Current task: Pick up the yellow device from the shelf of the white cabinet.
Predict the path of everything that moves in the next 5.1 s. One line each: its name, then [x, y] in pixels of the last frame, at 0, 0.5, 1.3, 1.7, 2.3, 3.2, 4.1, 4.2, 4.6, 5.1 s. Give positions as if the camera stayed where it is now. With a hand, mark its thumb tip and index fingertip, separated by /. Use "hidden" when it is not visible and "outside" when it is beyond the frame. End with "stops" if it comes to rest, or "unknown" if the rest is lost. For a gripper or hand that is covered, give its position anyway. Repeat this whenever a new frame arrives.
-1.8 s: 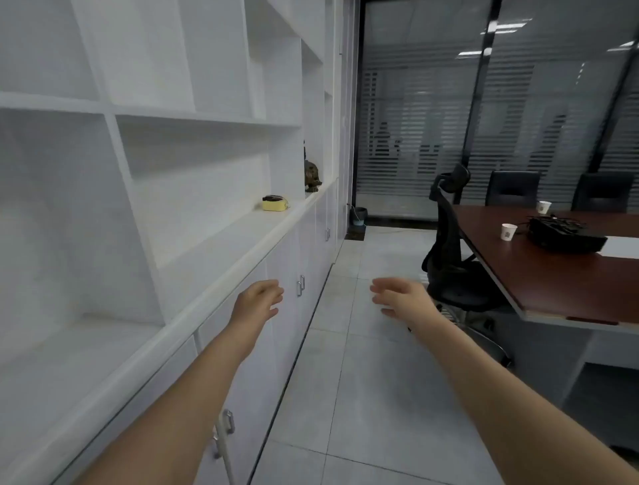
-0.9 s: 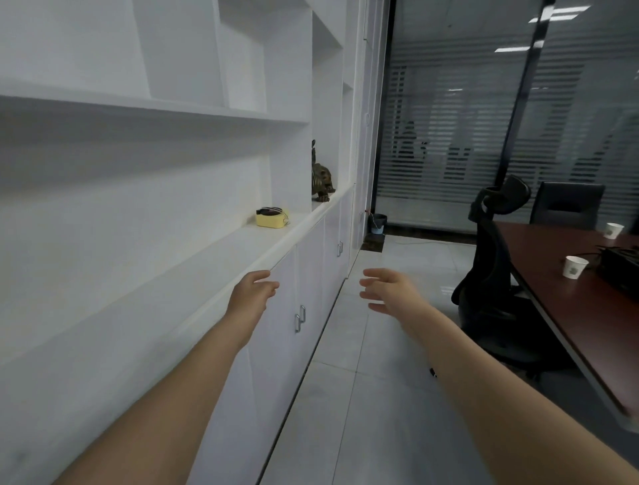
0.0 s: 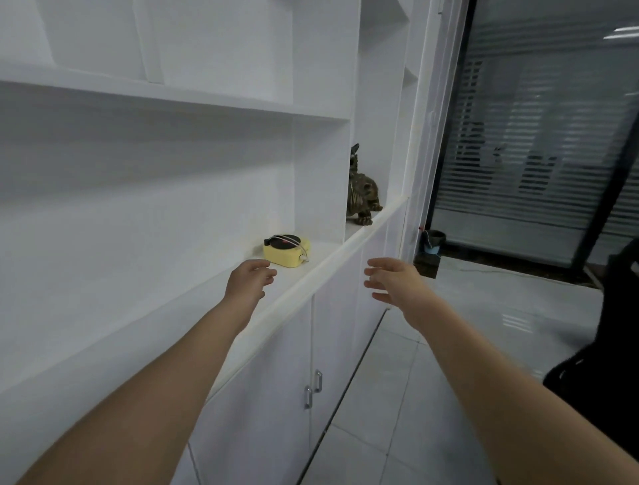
yellow mini record player: [286, 250] [286, 250] [286, 250] [286, 250] [285, 251] [283, 248] [289, 231] [292, 223] [315, 204] [370, 213]
white USB cable: [294, 243] [294, 243] [294, 243] [294, 243] [289, 251] [286, 249] [294, 231] [297, 223] [321, 205] [374, 215]
left hand: [268, 271]/[271, 265] [287, 245]/[287, 241] [271, 233]/[269, 231] [271, 240]/[270, 238] [276, 241]/[258, 248] [280, 239]/[269, 243] [285, 219]/[271, 224] [287, 212]/[274, 215] [315, 188]/[299, 192] [370, 197]/[354, 197]
right hand: [373, 275]/[367, 264] [366, 245]/[353, 236] [317, 223]/[305, 221] [306, 226]/[293, 226] [291, 233]/[287, 235] [287, 236]/[283, 244] [295, 212]/[280, 227] [299, 205]/[283, 219] [319, 196]/[308, 202] [375, 207]/[370, 208]

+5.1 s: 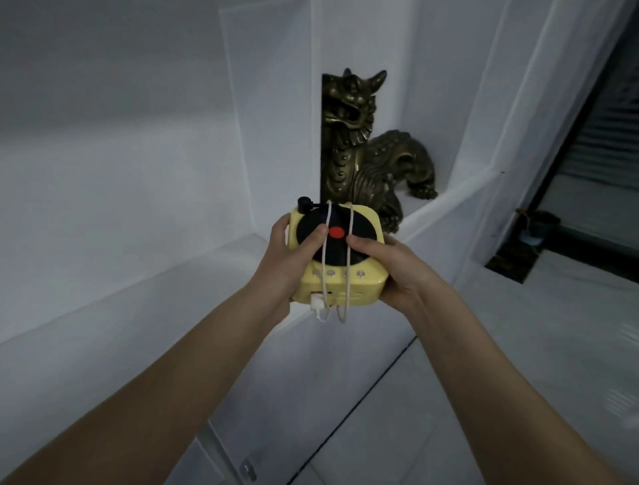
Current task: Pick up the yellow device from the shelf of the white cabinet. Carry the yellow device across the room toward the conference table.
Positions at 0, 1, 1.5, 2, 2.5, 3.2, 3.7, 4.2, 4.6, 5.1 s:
yellow mini record player: [336, 251] outside outside outside outside outside outside outside outside outside
white USB cable: [334, 262] outside outside outside outside outside outside outside outside outside
left hand: [325, 222]/[302, 209] outside outside outside outside outside outside outside outside outside
right hand: [342, 244]/[345, 234] outside outside outside outside outside outside outside outside outside

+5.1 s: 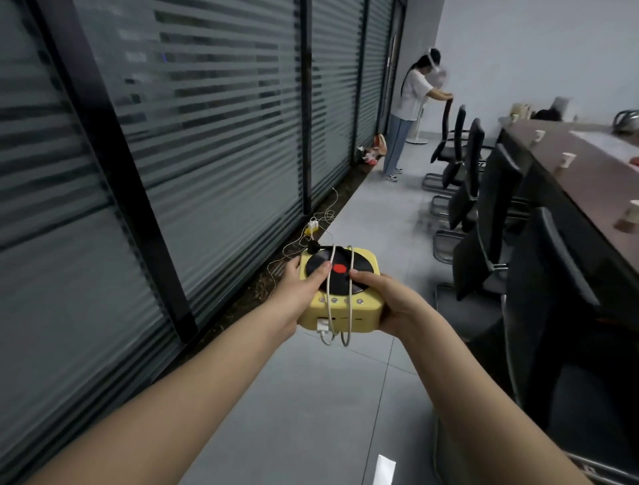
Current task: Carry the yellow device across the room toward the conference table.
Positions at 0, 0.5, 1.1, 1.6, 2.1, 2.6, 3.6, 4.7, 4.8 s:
yellow mini record player: [339, 288] [351, 227] [359, 188] [360, 165] [369, 151] [379, 140] [379, 124] [384, 108] [384, 107]
white USB cable: [338, 296] [350, 233] [357, 191] [359, 168] [368, 154] [378, 142] [378, 126] [383, 109] [383, 108]
left hand: [328, 262]/[308, 258] [345, 204]/[327, 205] [353, 169]/[342, 173] [357, 149]/[348, 153] [366, 137]/[358, 141] [377, 127]/[370, 131] [377, 114]/[372, 118] [382, 100]/[378, 104] [382, 100]/[378, 103]
right hand: [344, 277]/[343, 275] [354, 218]/[353, 221] [361, 179]/[362, 185] [363, 158]/[365, 165] [371, 145]/[373, 152] [381, 134]/[382, 140] [380, 119]/[382, 125] [384, 103]/[385, 108] [384, 103]/[386, 108]

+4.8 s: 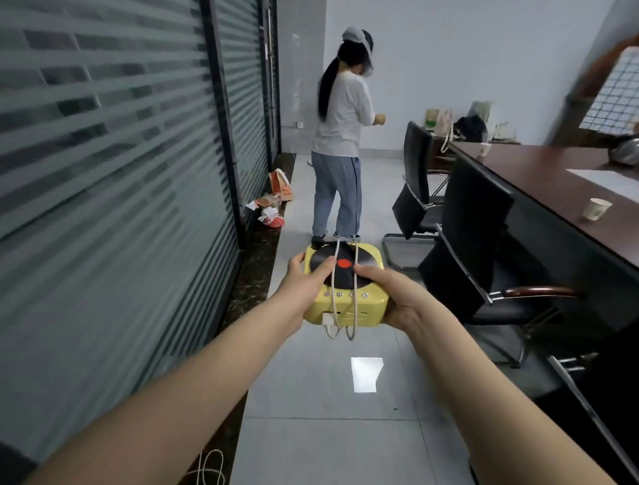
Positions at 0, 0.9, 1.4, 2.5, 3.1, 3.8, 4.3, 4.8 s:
yellow mini record player: [344, 283] [330, 180] [319, 152] [335, 125] [339, 114] [352, 109] [362, 106] [372, 103]
white USB cable: [343, 290] [329, 185] [318, 155] [335, 127] [339, 115] [351, 110] [362, 107] [371, 105]
left hand: [334, 253]/[310, 251] [324, 163]/[312, 167] [314, 137]/[306, 142] [332, 115]/[326, 119] [337, 105]/[333, 108] [351, 101]/[347, 104] [361, 99]/[359, 102] [371, 96]/[370, 99]
right hand: [348, 272]/[349, 272] [330, 170]/[333, 179] [319, 143]/[322, 152] [337, 120]/[337, 125] [340, 108]/[341, 114] [353, 105]/[353, 108] [364, 102]/[365, 105] [373, 100]/[375, 104]

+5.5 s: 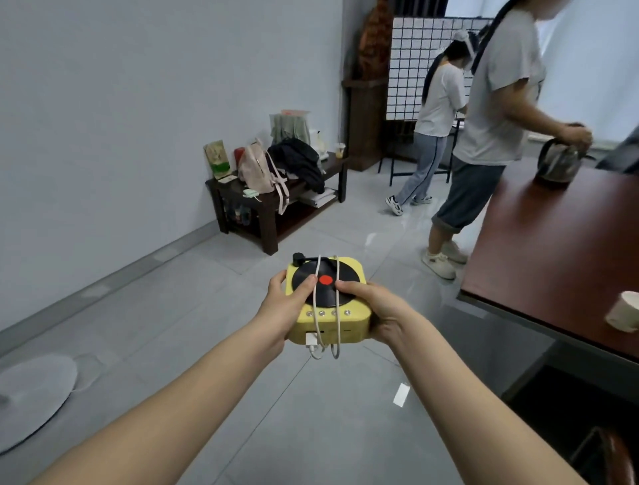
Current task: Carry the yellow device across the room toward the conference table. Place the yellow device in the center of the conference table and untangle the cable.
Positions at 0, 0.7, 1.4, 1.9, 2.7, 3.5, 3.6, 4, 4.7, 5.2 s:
yellow mini record player: [326, 299] [357, 211] [408, 181] [437, 165] [481, 156] [576, 162] [585, 164] [626, 172] outside outside
white USB cable: [326, 308] [354, 216] [405, 185] [434, 168] [477, 158] [571, 164] [580, 166] [620, 173] outside outside
left hand: [312, 273]/[291, 268] [350, 190]/[341, 191] [406, 163]/[401, 166] [437, 150]/[434, 154] [485, 140]/[488, 145] [582, 145]/[585, 152] [592, 147]/[596, 154] [638, 157]/outside outside outside
right hand: [330, 288]/[332, 286] [357, 201]/[365, 210] [412, 175]/[416, 182] [439, 158]/[445, 164] [483, 147]/[490, 157] [580, 156]/[587, 167] [590, 157]/[597, 168] [632, 167]/[637, 175] outside outside

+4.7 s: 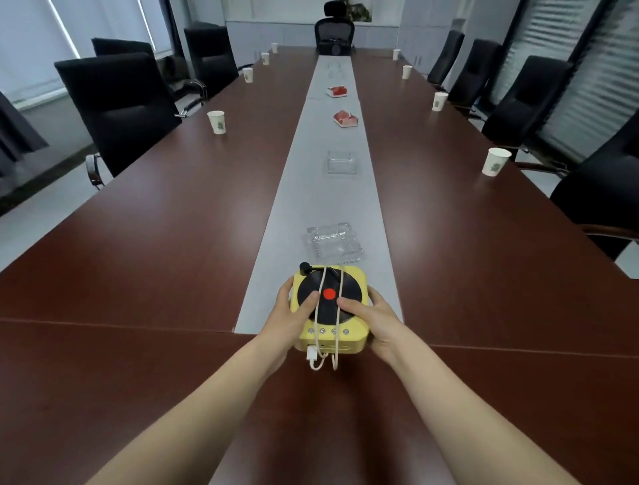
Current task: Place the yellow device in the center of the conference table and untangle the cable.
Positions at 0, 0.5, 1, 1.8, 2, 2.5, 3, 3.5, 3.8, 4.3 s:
yellow mini record player: [329, 307] [324, 300] [323, 303] [328, 303] [328, 304] [329, 304] [330, 303] [332, 307] [331, 306] [313, 296]
white USB cable: [326, 322] [321, 311] [319, 316] [329, 312] [328, 313] [343, 318] [367, 332] [368, 329] [378, 323] [390, 283]
left hand: [318, 290]/[302, 273] [314, 286]/[305, 273] [314, 292]/[289, 280] [324, 280]/[292, 263] [323, 275]/[291, 259] [321, 277]/[296, 259] [337, 289]/[288, 261] [338, 291]/[306, 274] [338, 291]/[307, 270] [317, 280]/[288, 267]
right hand: [333, 303]/[347, 285] [327, 297]/[338, 285] [318, 294]/[332, 293] [340, 273]/[350, 276] [326, 273]/[350, 266] [350, 280]/[345, 285] [358, 281]/[354, 276] [358, 280]/[354, 276] [373, 281]/[370, 277] [414, 284]/[409, 281]

